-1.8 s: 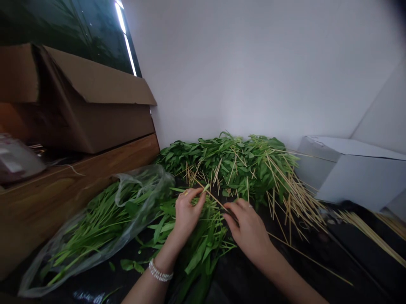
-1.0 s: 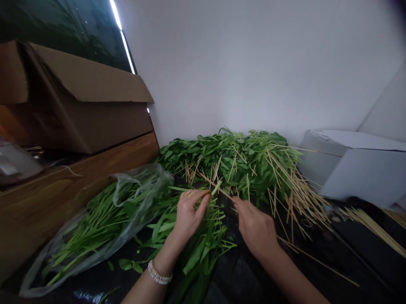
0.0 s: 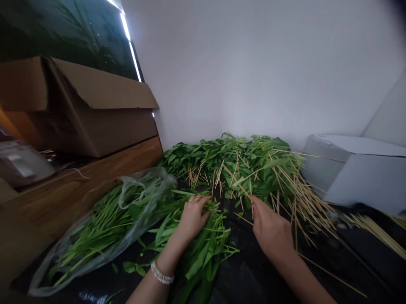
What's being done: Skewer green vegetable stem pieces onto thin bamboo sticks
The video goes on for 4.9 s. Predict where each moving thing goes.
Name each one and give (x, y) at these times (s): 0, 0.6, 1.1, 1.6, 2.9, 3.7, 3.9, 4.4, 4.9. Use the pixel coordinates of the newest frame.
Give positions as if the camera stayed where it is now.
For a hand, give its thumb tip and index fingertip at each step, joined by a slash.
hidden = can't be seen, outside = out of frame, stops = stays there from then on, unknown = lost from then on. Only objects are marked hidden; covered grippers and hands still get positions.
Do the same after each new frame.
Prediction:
thin bamboo skewer: (251, 199) (245, 203) (243, 203) (231, 211) (233, 210) (234, 211) (234, 211) (233, 214) (242, 204)
leafy green vegetable stem: (244, 179) (238, 182) (235, 183) (224, 190) (214, 209) (214, 209) (214, 210) (214, 210) (222, 201)
leafy green vegetable stem: hidden hidden (209, 204) (201, 204) (195, 198) (198, 199) (199, 201) (202, 203) (217, 196)
left hand: (209, 209)/(214, 199) (213, 212)/(212, 214) (209, 202)/(209, 200) (207, 193)/(211, 198) (200, 189)/(202, 187) (204, 192)/(204, 189) (203, 192)/(203, 190) (205, 193)/(205, 193) (205, 192)/(209, 195)
right hand: (257, 207)/(250, 197) (252, 212)/(244, 200) (249, 212)/(241, 202) (240, 219)/(231, 209) (243, 218)/(234, 206) (243, 218)/(234, 207) (242, 219)/(233, 208) (242, 221)/(232, 209) (250, 213)/(241, 202)

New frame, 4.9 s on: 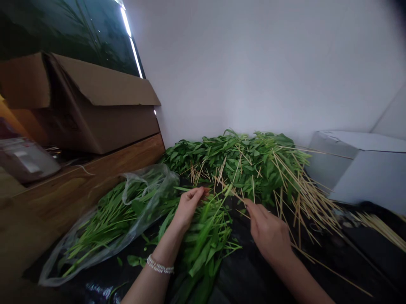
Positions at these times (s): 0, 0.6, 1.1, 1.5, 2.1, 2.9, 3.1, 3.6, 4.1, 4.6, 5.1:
thin bamboo skewer: (245, 202) (253, 198) (251, 199) (236, 208) (235, 209) (236, 209) (236, 209) (235, 210) (235, 211) stops
leafy green vegetable stem: (224, 199) (231, 195) (229, 195) (217, 206) (216, 207) stops
leafy green vegetable stem: (219, 194) (221, 192) (219, 193) (211, 204) stops
leafy green vegetable stem: hidden hidden (203, 199) (193, 186) (196, 190) (196, 190) (196, 190) (197, 190) (199, 192) (200, 193) (201, 196)
left hand: (207, 190)/(211, 192) (207, 205)/(212, 204) (208, 204)/(212, 202) (200, 187)/(199, 181) (204, 189)/(203, 185) (202, 188)/(202, 185) (202, 189)/(202, 185) (203, 190)/(203, 183) (205, 190)/(206, 189) stops
right hand: (252, 211)/(244, 201) (257, 206)/(252, 197) (254, 207)/(249, 198) (245, 215)/(237, 205) (243, 217)/(235, 207) (243, 217)/(236, 206) (243, 217)/(236, 206) (243, 217)/(235, 208) (243, 218)/(234, 208) (242, 219)/(233, 208) (241, 220)/(232, 210)

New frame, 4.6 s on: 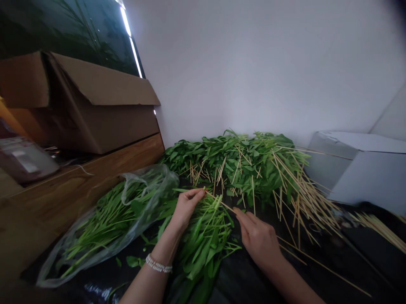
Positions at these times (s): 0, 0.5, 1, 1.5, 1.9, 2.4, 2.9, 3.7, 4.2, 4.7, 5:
thin bamboo skewer: (235, 212) (234, 214) (232, 214) (256, 197) (254, 199) (252, 200) (237, 209) (235, 211) stops
leafy green vegetable stem: (200, 193) (201, 196) (207, 201) (262, 181) (261, 190) (220, 196) (208, 207) stops
leafy green vegetable stem: hidden hidden hidden hidden hidden (203, 193) (196, 187) (199, 190) (200, 189) stops
left hand: (206, 191)/(207, 191) (204, 191)/(205, 191) (211, 194)/(212, 197) (209, 202)/(211, 202) (207, 211)/(209, 207) (205, 197)/(206, 192) (195, 188)/(199, 185) (202, 190)/(201, 188) (203, 191)/(202, 190) (202, 189)/(203, 188) (204, 191)/(205, 192)
right hand: (242, 219)/(233, 208) (241, 221)/(232, 210) (240, 220)/(230, 209) (261, 207)/(256, 197) (257, 207)/(253, 199) (256, 207)/(250, 200) (247, 217)/(237, 208) (243, 218)/(234, 208) (243, 220)/(234, 210) stops

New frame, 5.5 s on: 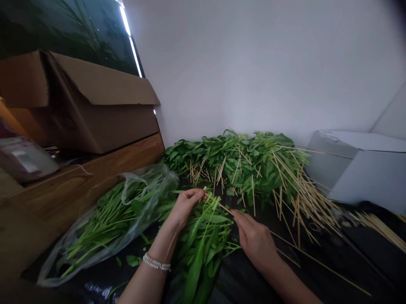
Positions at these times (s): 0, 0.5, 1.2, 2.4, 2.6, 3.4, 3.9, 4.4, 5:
thin bamboo skewer: (233, 214) (232, 214) (254, 198) (237, 208) (234, 210) stops
leafy green vegetable stem: (203, 193) (208, 201) (228, 186) (211, 199) (209, 202) stops
leafy green vegetable stem: hidden hidden (204, 202) (197, 189) (197, 188) (199, 189) stops
left hand: (206, 191)/(207, 196) (212, 196)/(212, 202) (205, 205)/(208, 203) (197, 189)/(200, 184) (198, 189)/(202, 185) (202, 189)/(201, 186) (203, 190)/(202, 186) (204, 192)/(203, 188) (204, 191)/(204, 192)
right hand: (241, 221)/(231, 210) (239, 221)/(229, 211) (259, 207)/(254, 199) (244, 215)/(236, 208) (242, 219)/(232, 210) stops

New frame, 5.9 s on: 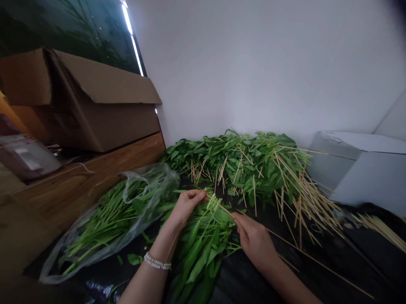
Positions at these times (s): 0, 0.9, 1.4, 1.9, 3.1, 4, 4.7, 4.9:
thin bamboo skewer: (235, 216) (234, 216) (251, 201) (265, 201) (237, 212) stops
leafy green vegetable stem: (204, 193) (205, 196) (225, 185) (246, 178) (211, 199) stops
leafy green vegetable stem: hidden hidden hidden (212, 201) (202, 187) (204, 189) (203, 186) (203, 186)
left hand: (208, 192)/(209, 197) (210, 194)/(210, 200) (202, 187)/(204, 185) (212, 206)/(215, 204) (202, 188)/(202, 180) (206, 189)/(207, 187) (203, 188)/(202, 185) (203, 188)/(203, 187)
right hand: (240, 223)/(230, 214) (239, 223)/(229, 215) (256, 209)/(249, 202) (262, 208)/(258, 199) (243, 218)/(235, 213) stops

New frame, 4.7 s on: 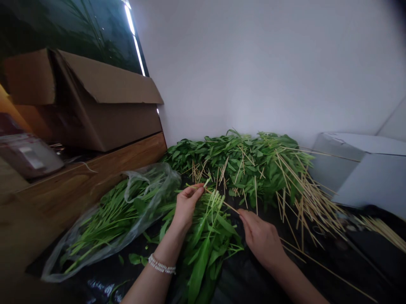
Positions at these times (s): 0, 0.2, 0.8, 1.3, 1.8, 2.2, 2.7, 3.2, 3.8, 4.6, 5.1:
thin bamboo skewer: (239, 213) (239, 213) (239, 214) (238, 215) (237, 213) (241, 204) (266, 189) (299, 177) (295, 172) (284, 173) (284, 173)
thin bamboo skewer: (300, 251) (300, 251) (300, 251) (300, 251) (300, 251) (300, 251) (300, 251) (300, 251) (300, 251) (289, 240) (281, 238)
leafy green vegetable stem: (204, 186) (204, 186) (206, 187) (209, 190) (210, 192) (198, 181) (235, 149) hidden hidden hidden hidden
left hand: (204, 188)/(204, 185) (205, 189)/(204, 187) (206, 189)/(207, 189) (210, 193)/(209, 193) (212, 193)/(210, 194) (193, 183)/(195, 183) (197, 184)/(200, 185) (201, 185)/(202, 186) (203, 185)/(204, 187) (187, 187)/(187, 172) (210, 197)/(214, 190)
right hand: (244, 219)/(236, 212) (244, 219)/(236, 212) (243, 220)/(236, 213) (244, 221)/(234, 212) (242, 220)/(234, 211) (251, 211)/(245, 206) (274, 203)/(265, 192) (298, 190)/(298, 180) (302, 197)/(295, 180) (260, 217)/(255, 220) (250, 217)/(248, 220)

